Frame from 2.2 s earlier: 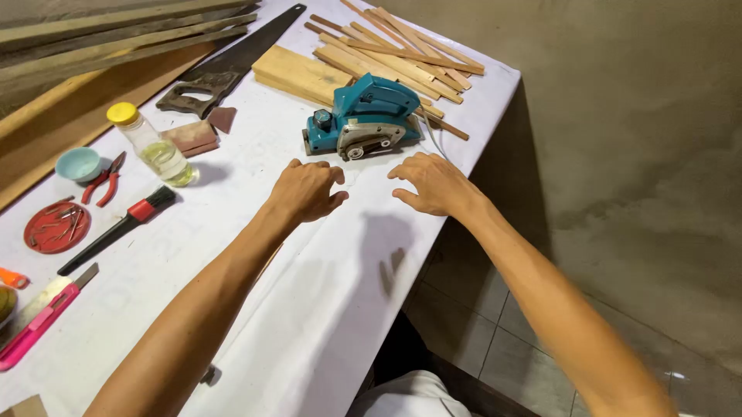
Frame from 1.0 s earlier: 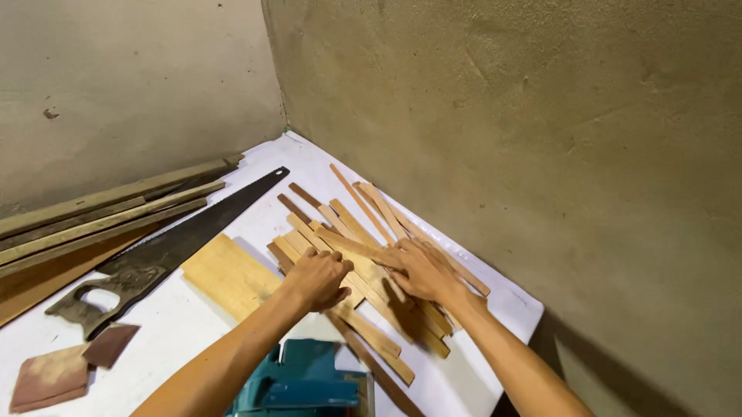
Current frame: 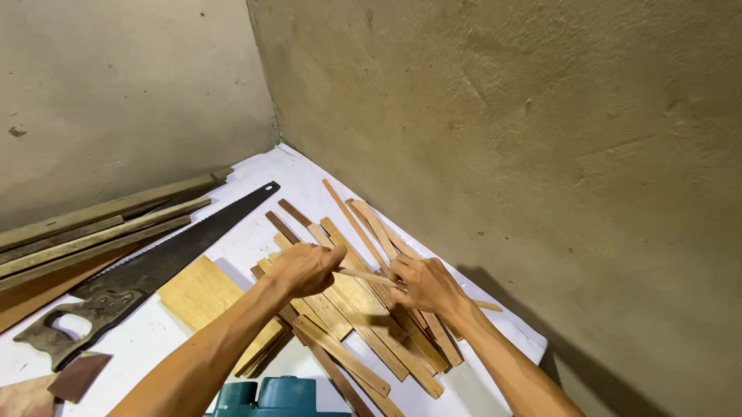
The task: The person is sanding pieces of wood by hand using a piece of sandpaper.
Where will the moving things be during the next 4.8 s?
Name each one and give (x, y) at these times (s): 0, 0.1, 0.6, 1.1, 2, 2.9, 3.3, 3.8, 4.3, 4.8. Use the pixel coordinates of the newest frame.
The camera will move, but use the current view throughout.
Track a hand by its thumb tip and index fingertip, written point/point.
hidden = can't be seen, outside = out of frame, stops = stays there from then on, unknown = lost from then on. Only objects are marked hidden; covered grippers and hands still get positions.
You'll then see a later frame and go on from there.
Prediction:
thin light wooden strip: (388, 281) (378, 276) (277, 331) outside outside outside outside outside stops
left hand: (328, 266)/(325, 265) (329, 264)/(319, 255) (218, 350)/(190, 340) outside outside outside outside outside outside outside
right hand: (394, 288)/(399, 281) (391, 286)/(400, 277) (316, 326)/(331, 320) outside outside outside outside outside outside outside

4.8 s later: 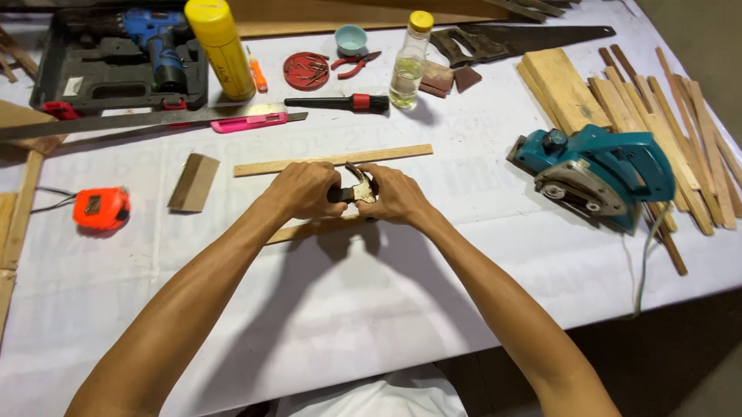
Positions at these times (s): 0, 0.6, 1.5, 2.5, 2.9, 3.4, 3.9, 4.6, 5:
claw hammer with black handle: (340, 195) (488, 198) (492, 196) (512, 206) stops
small dark red sandpaper piece with grey back: (466, 78) (466, 78) (466, 78) (466, 78) (466, 78) (492, 59) (522, 45) (366, 128) (328, 134)
left hand: (337, 206)/(327, 195) (489, 210)/(483, 190) (494, 208)/(485, 193) (468, 87)/(462, 69) (468, 87)/(457, 74) (484, 78)/(482, 71) (499, 44)/(491, 45) (351, 135)/(369, 128) (320, 160)/(320, 119)
right hand: (361, 208)/(360, 169) (512, 214)/(524, 180) (513, 210)/(525, 182) (505, 92)/(504, 70) (492, 91)/(483, 70) (501, 83)/(490, 57) (536, 67)/(537, 60) (395, 99)/(367, 118) (342, 124)/(336, 127)

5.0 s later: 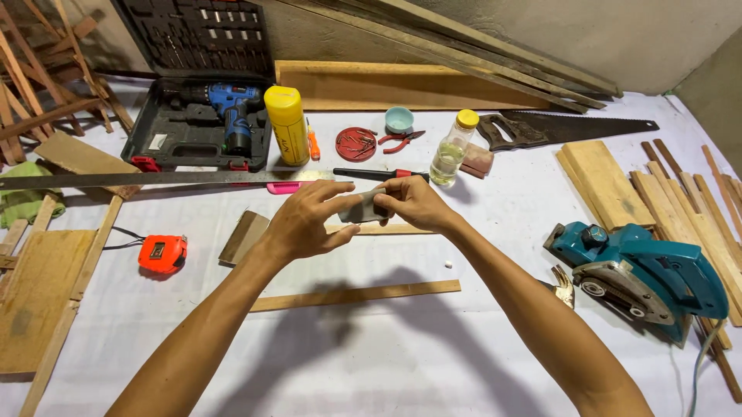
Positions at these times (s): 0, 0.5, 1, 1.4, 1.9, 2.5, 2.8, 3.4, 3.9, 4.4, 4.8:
small dark red sandpaper piece with grey back: (363, 207) (369, 173) (361, 229) (357, 227) (353, 209) (329, 236) (335, 230) (342, 231) (316, 232) (313, 228) (344, 229)
left hand: (354, 230)/(359, 197) (356, 176)/(359, 167) (360, 225)/(367, 222) (355, 238)/(355, 239) (345, 203)/(355, 207) (314, 247)/(328, 234) (326, 242)/(336, 229) (332, 241)/(344, 230) (304, 243)/(317, 231) (298, 238)/(314, 228) (334, 240)/(347, 230)
right hand: (376, 198)/(370, 198) (374, 166)/(371, 185) (372, 230)/(370, 228) (367, 228)/(368, 232) (359, 211)/(362, 210) (351, 236)/(347, 228) (355, 234)/(343, 220) (361, 237)/(349, 220) (357, 236)/(346, 226) (369, 233)/(360, 223) (361, 239)/(354, 227)

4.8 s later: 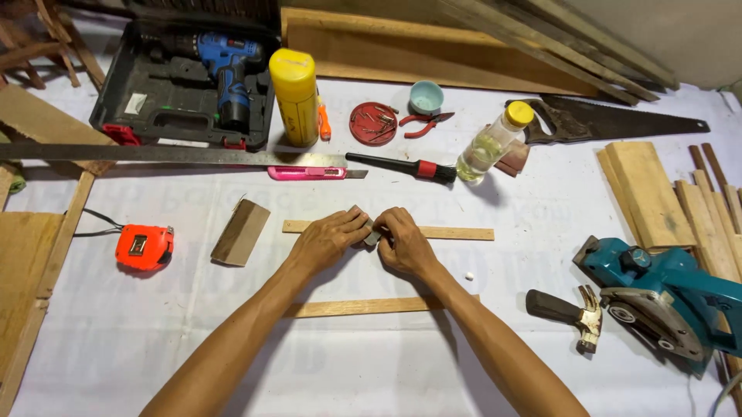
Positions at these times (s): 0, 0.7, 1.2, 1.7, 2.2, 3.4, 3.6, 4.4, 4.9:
small dark red sandpaper piece with grey back: (365, 227) (385, 225) (422, 225) (422, 229) (445, 228) (421, 228) (438, 228) (418, 226) (462, 229)
left hand: (353, 237)/(368, 227) (364, 232)/(384, 226) (401, 229)/(421, 224) (402, 232)/(420, 227) (426, 232)/(443, 227) (401, 232)/(422, 228) (417, 229)/(436, 228) (399, 230)/(417, 225) (442, 232)/(458, 229)
right hand: (385, 239)/(377, 226) (453, 228)/(449, 224) (453, 230)/(456, 225) (485, 231)/(479, 223) (478, 229)/(476, 224) (493, 230)/(493, 224) (491, 231)/(490, 225) (497, 229)/(497, 223) (478, 232)/(474, 225)

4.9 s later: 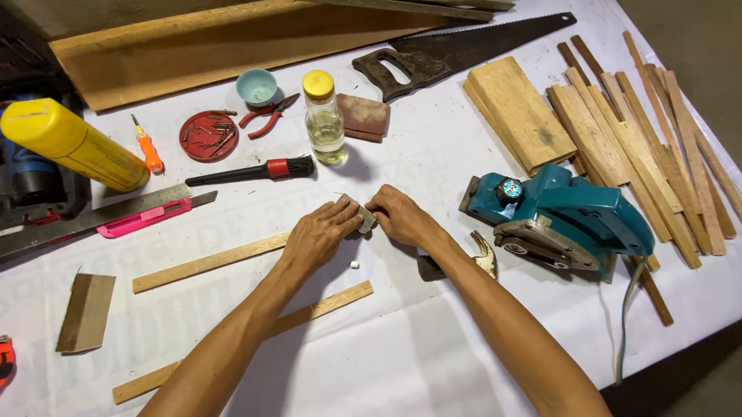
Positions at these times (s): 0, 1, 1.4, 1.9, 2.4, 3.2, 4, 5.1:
small dark red sandpaper piece with grey back: (361, 215) (362, 211) (303, 229) (263, 245) (279, 234) (209, 264) (230, 252) (238, 252)
left hand: (340, 225)/(357, 216) (340, 222)/(361, 215) (286, 243)/(301, 231) (257, 255)/(269, 241) (291, 247)/(292, 234) (212, 278)/(220, 256) (230, 261)/(233, 250) (234, 259)/(241, 252)
right hand: (375, 215)/(371, 208) (380, 203)/(384, 203) (391, 199)/(391, 201) (318, 241)/(314, 233) (311, 247)/(301, 229) (239, 278)/(238, 264) (246, 270)/(244, 244) (284, 256)/(279, 240)

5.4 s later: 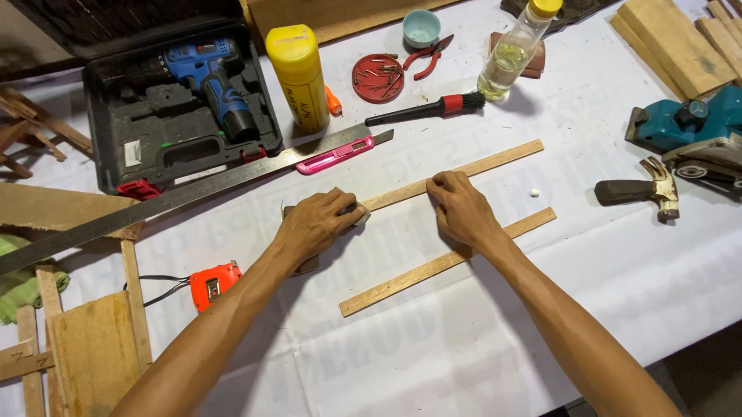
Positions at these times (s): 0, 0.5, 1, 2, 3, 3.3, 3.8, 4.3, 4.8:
small dark red sandpaper piece with grey back: (357, 213) (425, 184) (370, 210) (512, 152) (375, 196) (331, 213) (382, 201) (346, 213) (412, 187)
left hand: (345, 220)/(360, 212) (422, 192)/(427, 183) (357, 218)/(369, 207) (503, 160)/(504, 161) (376, 212)/(384, 194) (334, 230)/(340, 210) (384, 214)/(389, 199) (342, 225)/(351, 210) (406, 199)/(412, 189)
right hand: (440, 203)/(430, 186) (439, 190)/(435, 176) (447, 197)/(440, 182) (527, 177)/(519, 154) (400, 219)/(390, 202) (362, 236)/(348, 218) (414, 224)/(400, 204) (374, 237)/(360, 213) (437, 210)/(422, 191)

